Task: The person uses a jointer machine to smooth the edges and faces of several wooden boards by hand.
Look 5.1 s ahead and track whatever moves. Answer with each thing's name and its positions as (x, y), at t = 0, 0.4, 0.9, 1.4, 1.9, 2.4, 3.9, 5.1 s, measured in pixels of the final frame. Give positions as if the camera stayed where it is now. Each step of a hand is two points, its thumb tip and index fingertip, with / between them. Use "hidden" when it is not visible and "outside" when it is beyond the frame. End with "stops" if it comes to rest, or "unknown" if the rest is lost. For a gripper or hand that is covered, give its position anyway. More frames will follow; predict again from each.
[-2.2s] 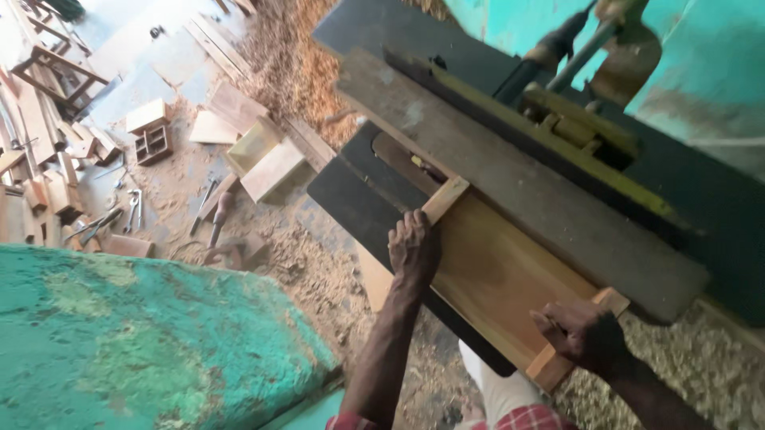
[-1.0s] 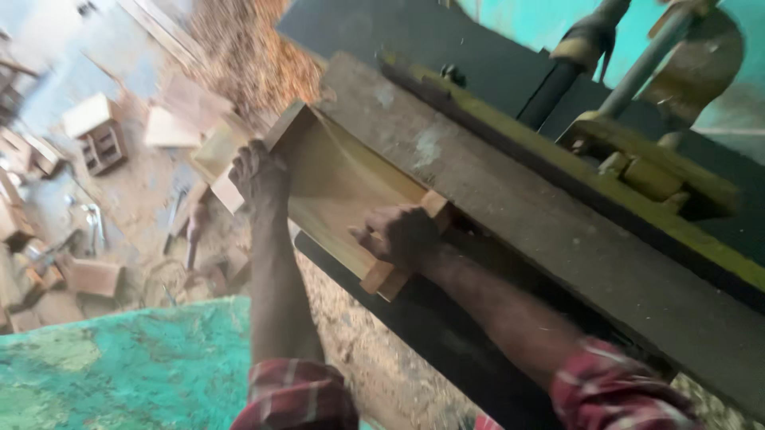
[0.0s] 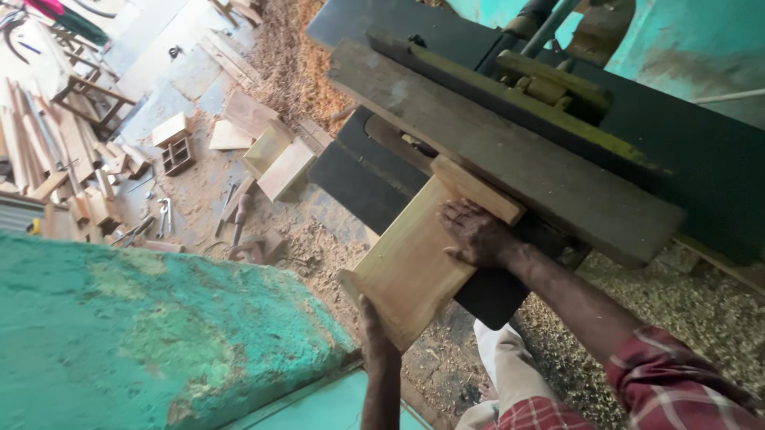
wooden board with two raised end pieces: (421, 257) (408, 252) (390, 238) (383, 233) (382, 229) (374, 228) (363, 221) (377, 220)
left hand: (362, 301)/(374, 292) (351, 297)/(362, 283) (331, 283)/(346, 270) (326, 278)/(336, 268) (327, 269)/(339, 269) (320, 265)/(330, 274) (308, 258)/(323, 248) (325, 260)/(335, 251)
right hand: (446, 252)/(442, 215) (436, 247)/(432, 208) (414, 231)/(412, 192) (407, 225)/(404, 190) (403, 222)/(400, 187) (397, 219)/(391, 185) (386, 210)/(383, 176) (408, 216)/(404, 180)

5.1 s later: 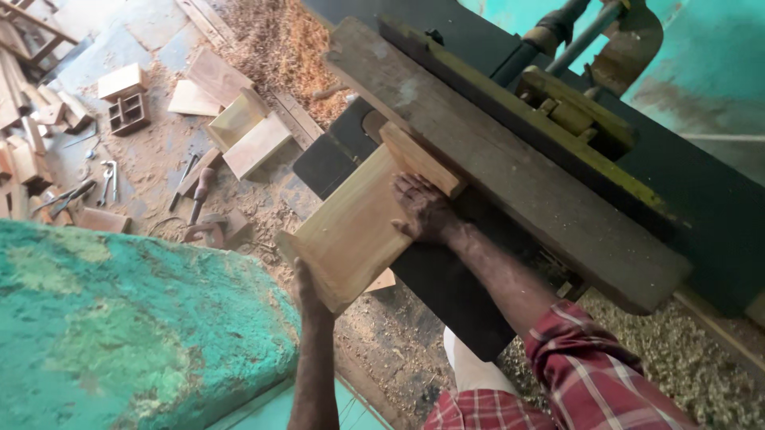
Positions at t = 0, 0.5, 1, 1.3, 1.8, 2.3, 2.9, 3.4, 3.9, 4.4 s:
wooden board with two raised end pieces: (361, 225) (350, 214) (346, 209) (345, 209) (342, 208) (333, 202) (326, 199) (311, 186) (203, 173) (258, 194)
left hand: (300, 264)/(311, 252) (285, 254)/(295, 242) (281, 249)/(293, 237) (280, 248)/(292, 238) (279, 246)/(291, 238) (273, 237)/(287, 230) (261, 232)/(280, 228) (236, 218)/(258, 214) (206, 201)/(217, 192) (229, 202)/(242, 204)
right hand: (395, 223)/(394, 184) (382, 214)/(384, 175) (378, 211)/(380, 172) (378, 209)/(379, 171) (374, 205)/(376, 169) (368, 200)/(370, 163) (355, 195)/(358, 159) (347, 211)/(326, 177) (216, 154)/(223, 149) (306, 170)/(308, 167)

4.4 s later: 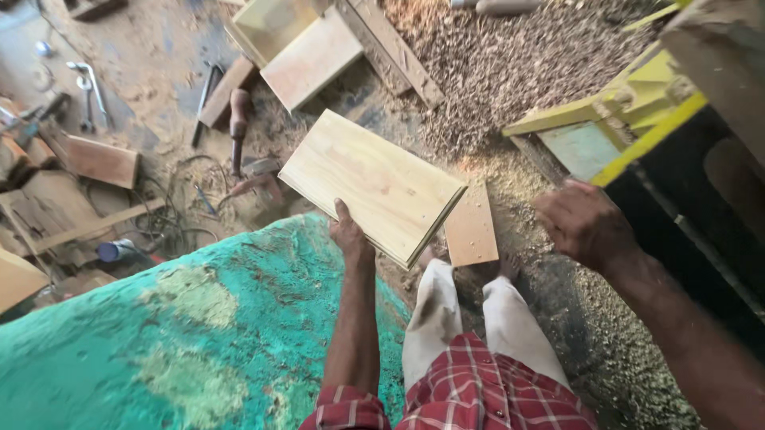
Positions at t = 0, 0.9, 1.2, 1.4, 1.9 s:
wooden board with two raised end pieces: (373, 185) (411, 222) (587, 356) (637, 348) (657, 346)
left hand: (339, 201)/(348, 196) (397, 257)/(378, 231) (445, 334)/(448, 309) (488, 369)/(501, 357) (569, 398)/(572, 375)
right hand: (542, 210)/(535, 199) (595, 380)/(553, 309) (710, 424)/(706, 421) (728, 401)/(712, 390) (717, 347)/(738, 295)

